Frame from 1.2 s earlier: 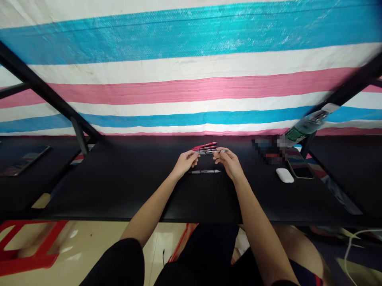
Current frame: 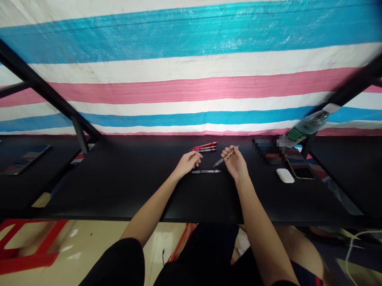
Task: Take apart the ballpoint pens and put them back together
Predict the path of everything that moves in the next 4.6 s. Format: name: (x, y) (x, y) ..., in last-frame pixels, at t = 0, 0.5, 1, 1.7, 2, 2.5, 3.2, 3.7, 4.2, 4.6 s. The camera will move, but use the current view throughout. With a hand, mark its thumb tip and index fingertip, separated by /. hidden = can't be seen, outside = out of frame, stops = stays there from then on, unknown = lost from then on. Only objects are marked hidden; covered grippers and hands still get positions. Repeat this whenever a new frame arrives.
clear gray ballpoint pen: (227, 156) (235, 156) (234, 156) (231, 157) (218, 160) (210, 161) (207, 167) stops
clear gray ballpoint pen: (205, 150) (205, 150) (205, 150) (205, 150) (205, 150) (205, 150) (205, 150) (204, 151) (206, 160) (208, 156)
left hand: (201, 154)/(203, 159) (201, 154)/(202, 159) (201, 155)/(202, 159) (200, 156)/(202, 160) (207, 164)/(208, 160) (203, 164)/(204, 165) (196, 159)/(198, 160) (192, 157)/(195, 154) (195, 157)/(197, 155) (199, 157)/(200, 156)
right hand: (234, 145)/(231, 150) (259, 147)/(249, 161) (255, 146)/(249, 160) (247, 145)/(245, 160) (232, 146)/(233, 160) (218, 151)/(216, 159) (217, 155)/(214, 155) (214, 159)/(212, 151) (216, 154)/(216, 153) (220, 150)/(221, 152)

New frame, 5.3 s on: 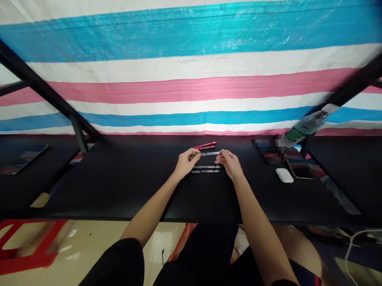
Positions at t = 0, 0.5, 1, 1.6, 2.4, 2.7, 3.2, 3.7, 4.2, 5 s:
clear gray ballpoint pen: (210, 153) (209, 154) (209, 154) (209, 153) (209, 151) (209, 151) (225, 150) (223, 151) (223, 151) (226, 148)
thin pen ink refill: hidden hidden hidden hidden hidden hidden (205, 151) (207, 154) (212, 160) (212, 160)
left hand: (200, 155)/(200, 155) (201, 156)/(200, 155) (200, 154)/(199, 157) (199, 152)/(198, 157) (201, 154)/(199, 154) (199, 150)/(198, 159) (192, 148)/(193, 152) (192, 150)/(193, 153) (191, 150)/(192, 152) (192, 153)/(190, 151)
right hand: (221, 150)/(220, 156) (221, 149)/(222, 159) (219, 150)/(220, 158) (220, 150)/(220, 156) (222, 150)/(220, 151) (223, 149)/(221, 150) (231, 147)/(230, 150) (229, 149)/(229, 151) stops

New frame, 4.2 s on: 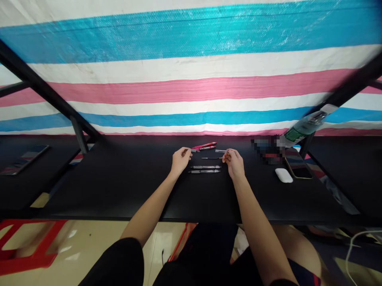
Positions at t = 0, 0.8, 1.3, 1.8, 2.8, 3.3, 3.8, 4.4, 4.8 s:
gray pen grip section: (194, 150) (194, 148) (192, 147) (191, 148) (193, 149) (198, 150) (200, 152) stops
thin pen ink refill: (211, 158) (211, 158) (211, 158) (213, 160) (214, 151) (212, 150) (210, 152) (207, 155) (207, 152)
left hand: (190, 151)/(192, 152) (191, 153)/(189, 151) (191, 151)/(193, 149) (192, 153)/(191, 151) (191, 148)/(195, 154) (198, 152)/(197, 155) (198, 156)/(199, 153) stops
right hand: (228, 149)/(228, 151) (227, 151)/(230, 150) (227, 154)/(228, 152) (227, 157)/(224, 154) (219, 154)/(218, 155) (218, 153)/(217, 155) (221, 152)/(221, 151) (221, 151)/(222, 151) (224, 149)/(220, 150)

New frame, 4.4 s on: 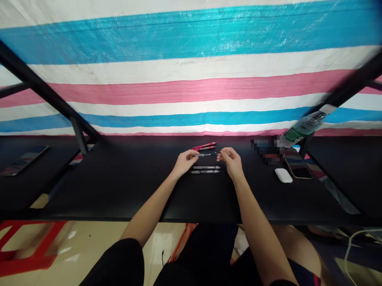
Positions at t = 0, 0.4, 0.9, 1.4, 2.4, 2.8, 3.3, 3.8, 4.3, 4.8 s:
clear gray ballpoint pen: (223, 155) (223, 155) (222, 155) (222, 154) (218, 150) (217, 152) (212, 154) stops
left hand: (199, 158)/(200, 155) (199, 157)/(198, 156) (201, 158)/(201, 158) (198, 153)/(198, 160) (194, 150)/(194, 160) (193, 149)/(190, 163) (198, 152)/(194, 163) (203, 158)/(198, 157) (201, 155)/(199, 156) (199, 153)/(199, 158)
right hand: (221, 151)/(222, 151) (224, 149)/(220, 151) (219, 152)/(214, 151) (224, 156)/(223, 154) (223, 151)/(218, 151) (221, 152)/(221, 147) (219, 153)/(218, 151) (218, 151)/(218, 161) stops

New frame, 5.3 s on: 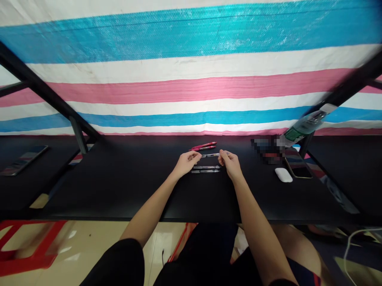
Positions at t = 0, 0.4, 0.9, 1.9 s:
clear gray ballpoint pen: (213, 155) (213, 155) (235, 156) (213, 157)
right hand: (220, 150)/(219, 160) (220, 150)/(215, 155) (258, 146)/(247, 160) (223, 148)/(218, 154)

